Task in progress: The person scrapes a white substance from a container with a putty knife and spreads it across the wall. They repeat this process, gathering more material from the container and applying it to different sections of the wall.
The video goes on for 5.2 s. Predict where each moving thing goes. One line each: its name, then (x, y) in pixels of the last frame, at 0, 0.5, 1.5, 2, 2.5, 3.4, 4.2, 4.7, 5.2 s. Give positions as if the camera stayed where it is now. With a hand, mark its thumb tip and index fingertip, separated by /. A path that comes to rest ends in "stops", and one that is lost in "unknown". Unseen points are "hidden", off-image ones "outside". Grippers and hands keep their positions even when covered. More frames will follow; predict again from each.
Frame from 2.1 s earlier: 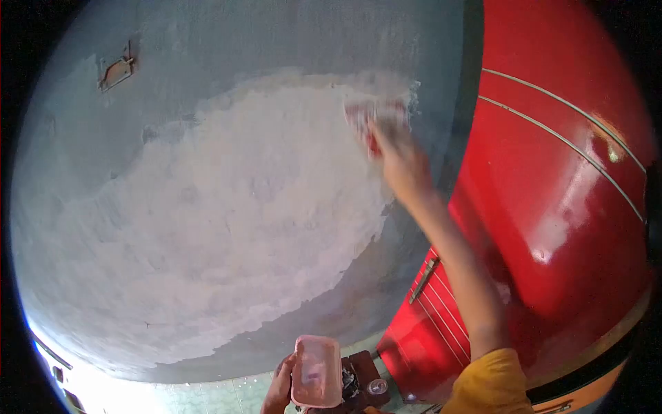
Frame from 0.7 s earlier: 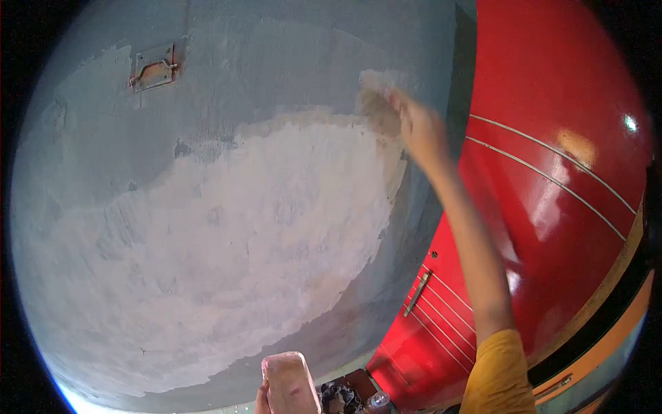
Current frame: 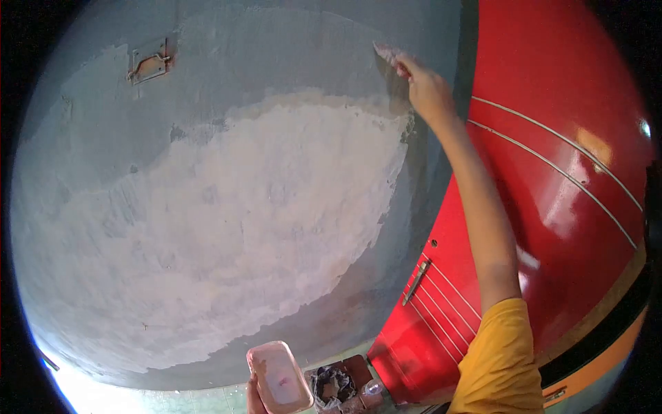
pink plastic container: (279, 378) (304, 372) (305, 387) (303, 384) (304, 378) (280, 394) (282, 398) (275, 398) (272, 397)
red putty knife: (393, 59) (395, 53) (391, 161) (372, 204) (367, 222) (293, 388) (296, 390) (294, 390) (282, 389)
left hand: (252, 372)/(268, 362) (278, 370)/(290, 357) (280, 385)/(289, 372) (277, 383)/(286, 368) (277, 376)/(286, 361) (260, 401)/(254, 383) (267, 408)/(255, 385) (270, 409)/(248, 389) (260, 407)/(248, 388)
right hand: (410, 81)/(400, 66) (411, 74)/(400, 60) (398, 184)/(393, 165) (384, 217)/(374, 202) (380, 231)/(375, 218) (295, 393)/(298, 384) (302, 396)/(297, 385) (298, 397)/(296, 385) (293, 399)/(288, 390)

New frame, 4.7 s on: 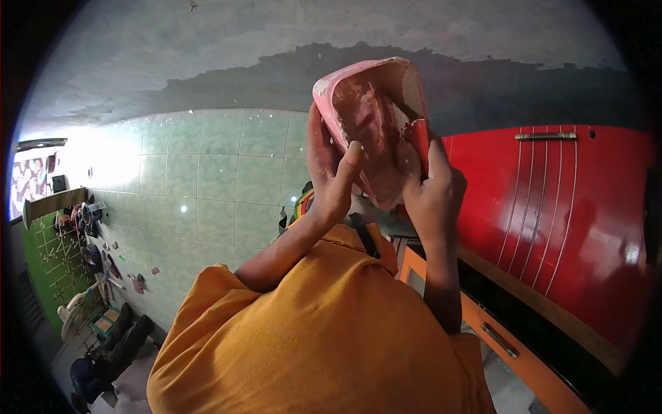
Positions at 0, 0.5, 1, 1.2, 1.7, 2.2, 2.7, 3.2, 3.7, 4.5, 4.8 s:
pink plastic container: (370, 129) (363, 127) (345, 130) (343, 139) (352, 137) (353, 152) (362, 150) (403, 139) (433, 126) (428, 110) (428, 110)
red putty knife: (411, 132) (394, 121) (348, 131) (358, 123) (342, 139) (369, 134) (378, 142) (447, 152) (487, 136) hidden hidden
left hand: (357, 144)/(323, 98) (340, 134)/(323, 98) (308, 136)/(330, 110) (308, 136)/(330, 113) (321, 146)/(328, 115) (320, 151)/(330, 116) (329, 143)/(334, 112) (381, 117)/(377, 94) (406, 100)/(396, 84) (401, 78)/(409, 71) (401, 77)/(414, 75)
right hand: (408, 147)/(418, 127) (401, 145)/(405, 127) (350, 143)/(360, 129) (359, 137)/(371, 129) (347, 149)/(354, 125) (371, 142)/(383, 133) (381, 151)/(392, 137) (465, 153)/(464, 147) (502, 135)/(498, 129) unknown

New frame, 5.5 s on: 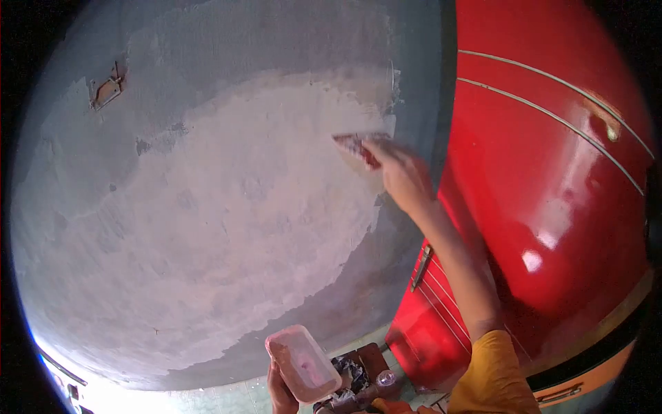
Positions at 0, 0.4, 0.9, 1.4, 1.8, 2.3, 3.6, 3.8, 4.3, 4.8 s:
red putty knife: (361, 147) (369, 121) (371, 129) (369, 129) (375, 96) (383, 98) (370, 133) (367, 168) (373, 144) (370, 97)
right hand: (387, 144)/(371, 124) (390, 133)/(375, 113) (386, 148)/(373, 127) (388, 152)/(373, 129) (394, 121)/(382, 98) (401, 128)/(388, 107) (390, 152)/(377, 131) (389, 170)/(378, 151) (394, 150)/(379, 130) (391, 111)/(377, 92)

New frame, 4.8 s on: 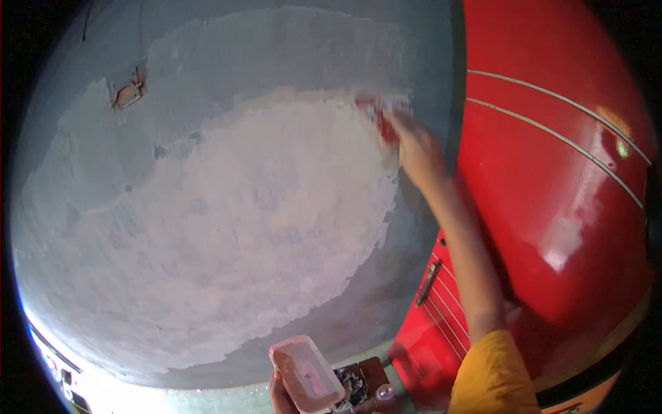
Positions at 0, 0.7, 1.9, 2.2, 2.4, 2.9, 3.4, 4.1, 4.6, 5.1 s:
pink plastic container: (306, 375) (270, 381) outside outside outside (285, 408) (321, 379) (324, 375) (323, 376) (325, 381)
red putty knife: (383, 115) (305, 363) (306, 406) outside outside outside (417, 99) (376, 30) (393, 42) (383, 71)
left hand: (275, 369)/(289, 357) (240, 386)/(244, 366) outside/(239, 402) outside/(255, 399) (267, 410)/(268, 400) (269, 390)/(279, 387) (292, 367)/(305, 362) (297, 363)/(308, 358) stops
right hand: (404, 129)/(390, 110) (314, 359)/(314, 352) (305, 401)/(303, 384) outside/(300, 408) outside (333, 411)/(329, 400) (429, 128)/(429, 107) (399, 48)/(387, 29) (418, 71)/(401, 49) (411, 93)/(395, 71)

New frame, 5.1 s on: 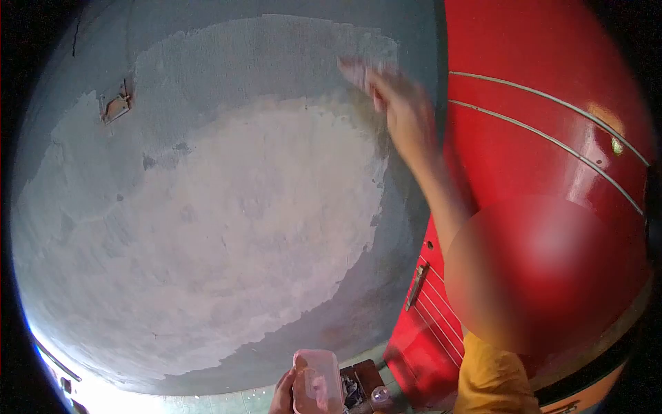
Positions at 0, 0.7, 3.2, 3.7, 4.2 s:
red putty knife: (362, 78) (375, 59) (370, 172) (362, 212) (364, 243)
right hand: (391, 98)/(374, 77) (394, 80)/(380, 64) (391, 184)/(381, 167) (383, 228)/(372, 208) (380, 247)/(368, 236)

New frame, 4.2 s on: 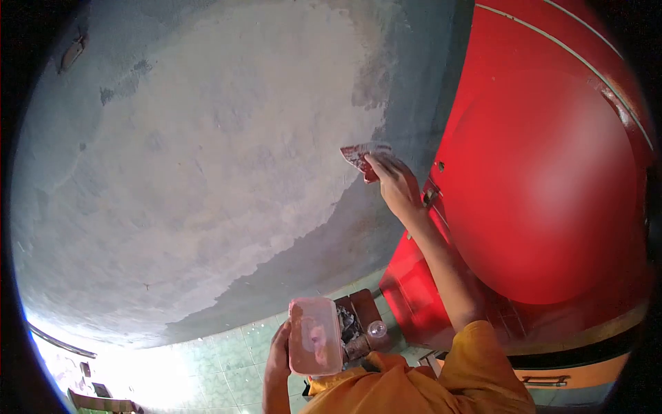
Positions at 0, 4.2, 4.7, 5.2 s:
pink plastic container: (314, 335) hidden (304, 351) (298, 340)
red putty knife: (365, 159) (340, 145) (349, 153) (319, 302)
right hand: (384, 165)/(371, 152) (363, 155)/(347, 139) (362, 167)/(352, 150) (331, 294)/(324, 288)

